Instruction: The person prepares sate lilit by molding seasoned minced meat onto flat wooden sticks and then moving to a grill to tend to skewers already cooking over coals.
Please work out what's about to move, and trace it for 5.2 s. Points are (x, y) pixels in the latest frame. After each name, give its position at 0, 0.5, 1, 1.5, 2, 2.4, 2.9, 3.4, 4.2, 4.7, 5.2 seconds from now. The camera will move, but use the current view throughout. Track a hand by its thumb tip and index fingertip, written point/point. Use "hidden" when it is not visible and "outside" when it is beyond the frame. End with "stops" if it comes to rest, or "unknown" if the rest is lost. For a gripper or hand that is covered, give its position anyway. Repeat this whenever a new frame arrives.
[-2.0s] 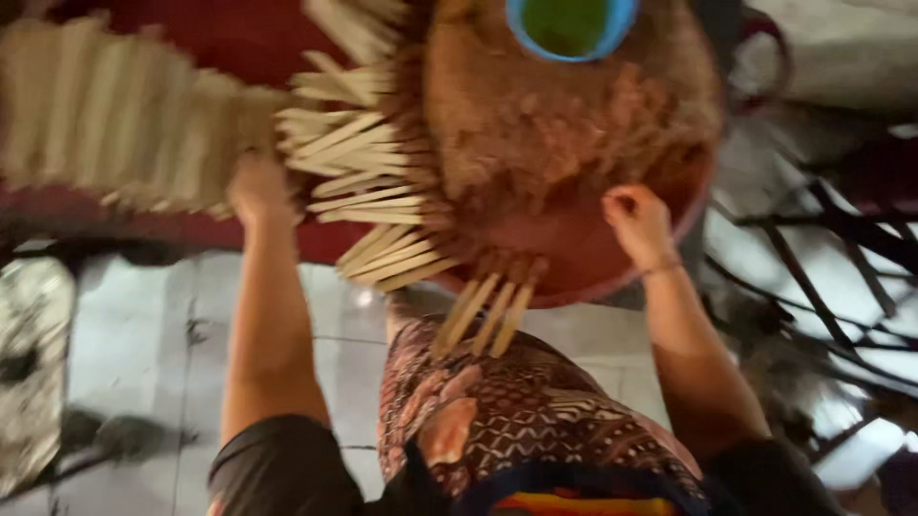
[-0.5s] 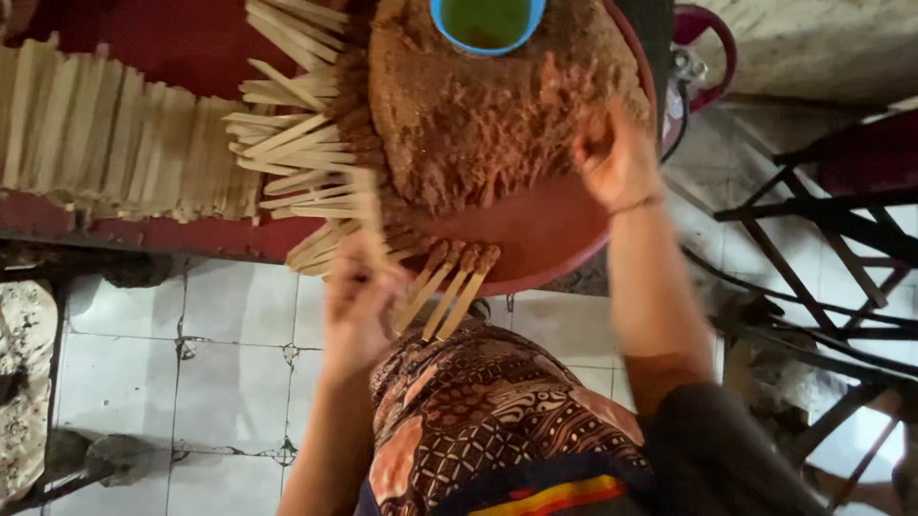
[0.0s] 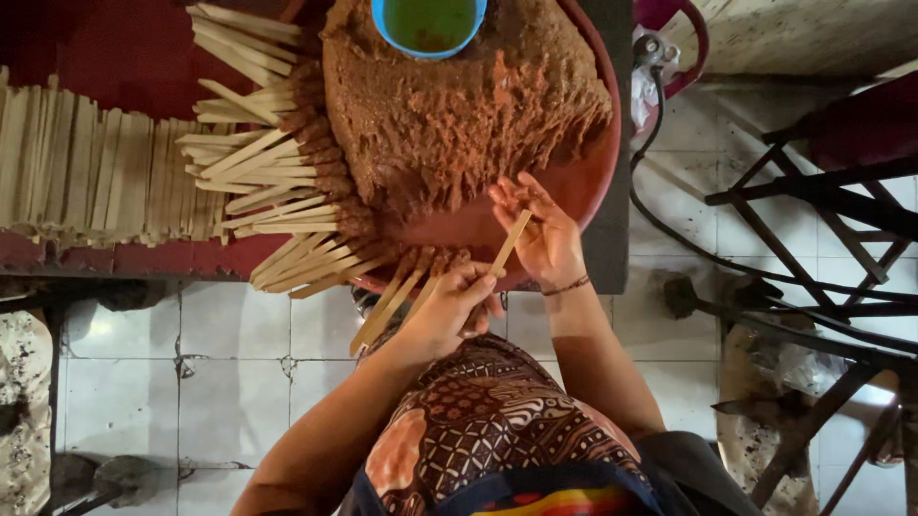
flat wooden skewer stick: (503, 252) (504, 245) (537, 218) (530, 246) (525, 228) (477, 291) (424, 305) stops
flat wooden skewer stick: hidden hidden hidden hidden hidden hidden hidden hidden hidden (241, 172) (475, 249)
left hand: (494, 276)/(499, 275) (497, 253)/(505, 249) (505, 259)/(511, 249) (524, 258)/(520, 282) (520, 255)/(517, 272) (481, 310)/(483, 278) (411, 323)/(397, 293) (164, 227)/(162, 211) (186, 188)/(179, 167) (236, 211)/(246, 206) (455, 259)/(472, 256)
right hand: (534, 197)/(518, 176) (541, 192)/(521, 164) (599, 180)/(529, 162) (580, 157)/(546, 175) (575, 139)/(555, 164) (558, 168)/(560, 158) (537, 184)/(530, 170) (519, 202)/(511, 189) (514, 200)/(498, 204) (467, 220)/(471, 204) (522, 169)/(491, 168)

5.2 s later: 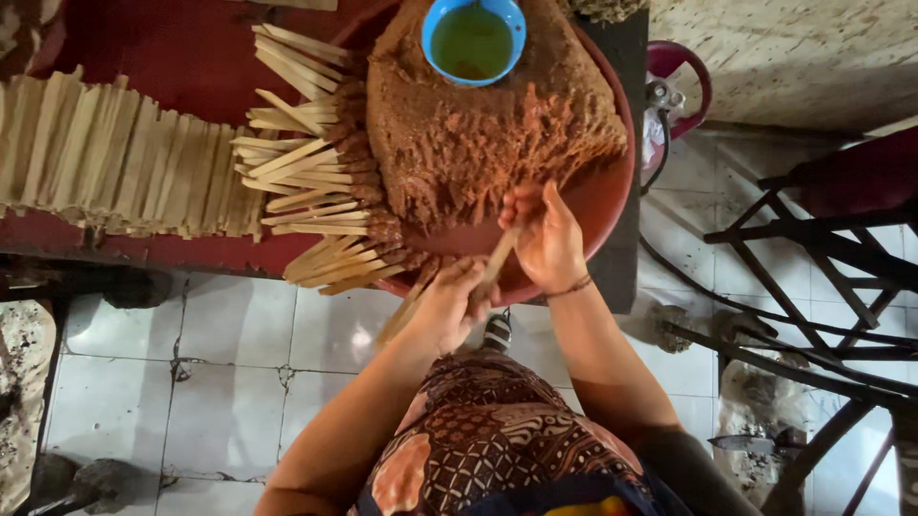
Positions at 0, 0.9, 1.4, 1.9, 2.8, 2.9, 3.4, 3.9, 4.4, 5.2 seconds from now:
flat wooden skewer stick: (499, 258) (546, 224) (555, 237) (521, 227) (475, 299) stops
left hand: (481, 266)/(495, 264) (544, 257)/(540, 248) (543, 254)/(548, 264) (511, 260)/(512, 233) (417, 305)/(385, 312) (412, 294)/(405, 329) (411, 328)/(416, 330) (189, 201)/(174, 177) (186, 193)/(179, 156) (427, 258)/(431, 250)
right hand: (548, 186)/(519, 184) (597, 163)/(546, 170) (614, 150)/(590, 188) (597, 155)/(582, 162) (565, 200)/(567, 196) (559, 190)/(555, 195) (565, 188)/(563, 191) (592, 118)/(597, 96) (539, 189)/(535, 191) (491, 213)/(480, 187)

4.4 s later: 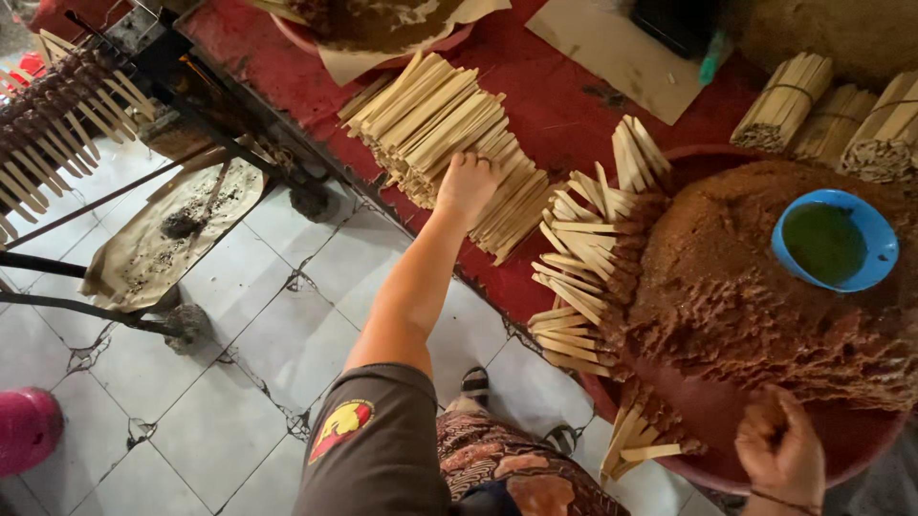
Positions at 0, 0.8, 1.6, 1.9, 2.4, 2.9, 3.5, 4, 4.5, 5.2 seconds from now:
flat wooden skewer stick: hidden (716, 385) (734, 451) (738, 423) (758, 409) (783, 411) (773, 418) (771, 392) (692, 341) (605, 368)
left hand: (472, 195)/(489, 167) (683, 408)/(685, 400) (706, 481)/(708, 456) (705, 431)/(710, 431) (718, 411)/(718, 425) (754, 423)/(753, 408) (747, 417)/(739, 430) (732, 406)/(736, 405) (670, 362)/(678, 335) (601, 401)/(602, 368)
right hand: (781, 395)/(774, 393) (736, 392)/(738, 362) (770, 402)/(763, 381) (829, 389)/(790, 384) (886, 409)/(823, 361) (909, 417)/(848, 378) (878, 387)/(832, 375) (881, 352)/(837, 366) (849, 338)/(879, 312) (868, 261)/(889, 301)

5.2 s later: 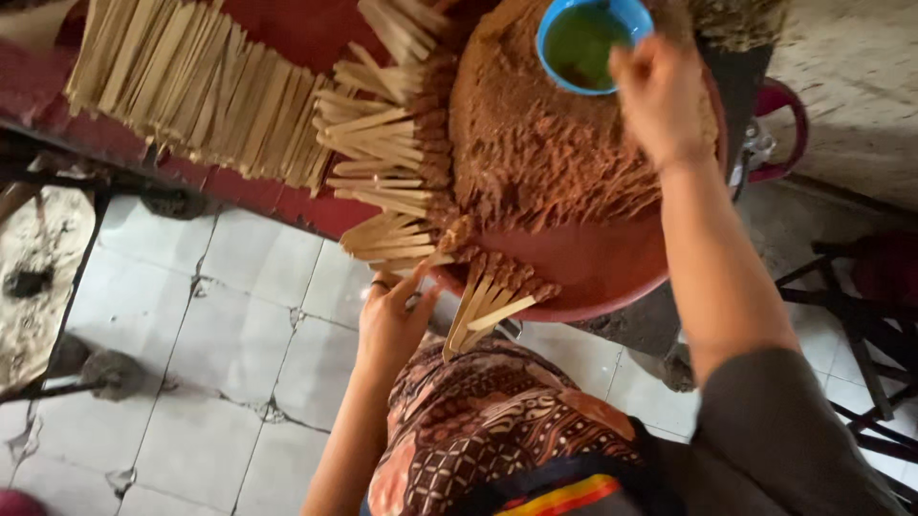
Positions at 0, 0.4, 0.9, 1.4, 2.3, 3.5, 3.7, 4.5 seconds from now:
flat wooden skewer stick: hidden hidden hidden hidden (500, 223) (583, 239) (597, 237) (465, 253)
left hand: (436, 293)/(431, 262) (455, 284)/(439, 266) (388, 249)/(380, 236) (261, 129)/(259, 105) (480, 259)/(485, 252) (571, 257)/(577, 247) (578, 276)/(586, 261) (463, 276)/(467, 252)
right hand: (620, 55)/(645, 90) (606, 180)/(617, 150) (644, 171)/(642, 161) (651, 131)/(669, 135) (586, 206)/(575, 205) (667, 203)/(599, 186) (668, 194)/(611, 178) (683, 141)/(696, 131)

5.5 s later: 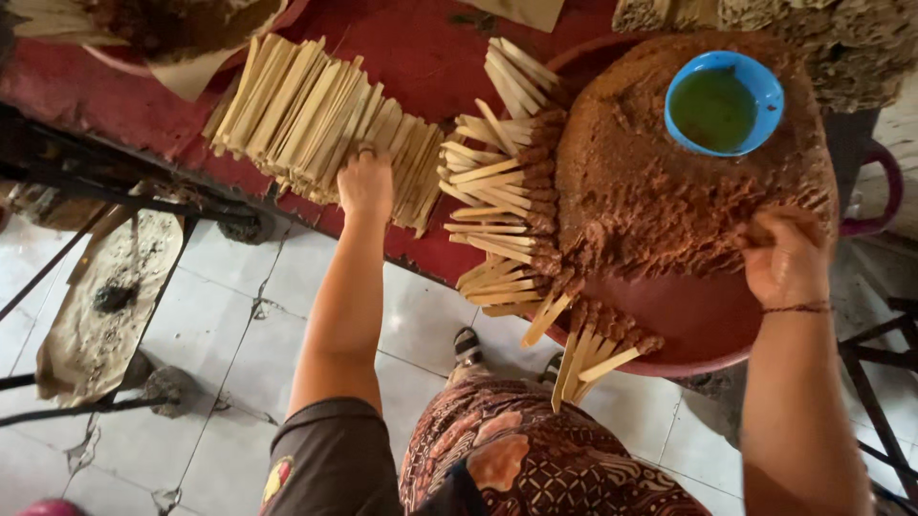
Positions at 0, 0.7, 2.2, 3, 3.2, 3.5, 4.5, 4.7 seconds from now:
flat wooden skewer stick: hidden (496, 184) (723, 311) (576, 313) (571, 314) (557, 308) (554, 322) (554, 322)
flat wooden skewer stick: hidden hidden hidden hidden hidden hidden (381, 146) (399, 137)
left hand: (380, 176)/(380, 158) (490, 234)/(493, 230) (690, 339)/(696, 336) (559, 337)/(566, 318) (561, 339)/(562, 321) (561, 333)/(554, 314) (391, 177)/(396, 168) (394, 167)/(395, 169)
right hand: (765, 218)/(790, 231) (785, 228)/(772, 229) (793, 280)/(725, 253) (747, 259)/(762, 253) (732, 277)/(732, 271) (768, 284)/(781, 261) (778, 195)/(781, 184) (842, 210)/(862, 202)

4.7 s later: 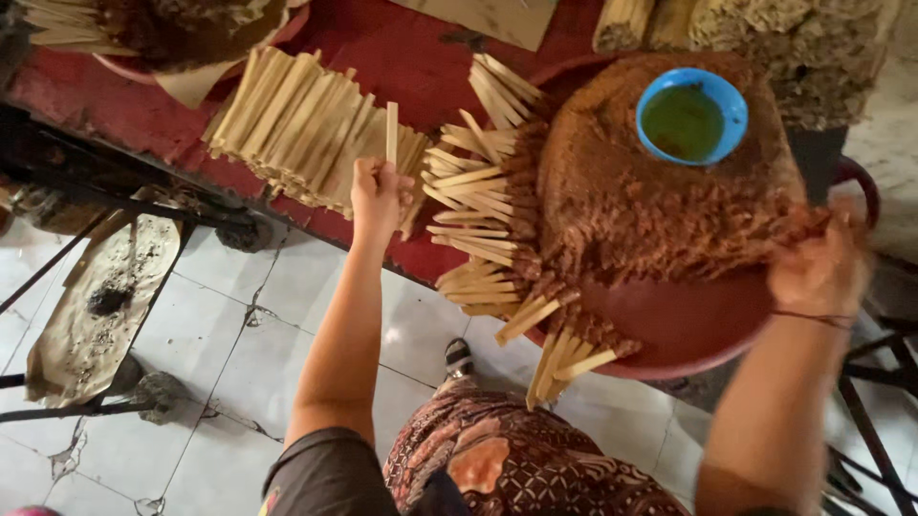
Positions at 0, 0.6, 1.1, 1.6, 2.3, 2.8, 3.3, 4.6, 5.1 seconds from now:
flat wooden skewer stick: (392, 140) (614, 310) (651, 332) (658, 318) (669, 309) (667, 324) (582, 259) (551, 326) (551, 326)
left hand: (386, 169)/(387, 171) (610, 342)/(612, 334) (640, 352)/(645, 358) (640, 344)/(638, 334) (654, 321)/(649, 349) (649, 329)/(653, 338) (571, 295)/(568, 280) (433, 246)/(425, 245) (368, 188)/(376, 170)
right hand: (814, 216)/(833, 207) (712, 279)/(706, 277) (704, 294)/(678, 272) (755, 282)/(687, 261) (751, 270)/(712, 262) (765, 262)/(727, 277) (638, 277)/(641, 281) (703, 263)/(707, 261) (762, 215)/(761, 204)

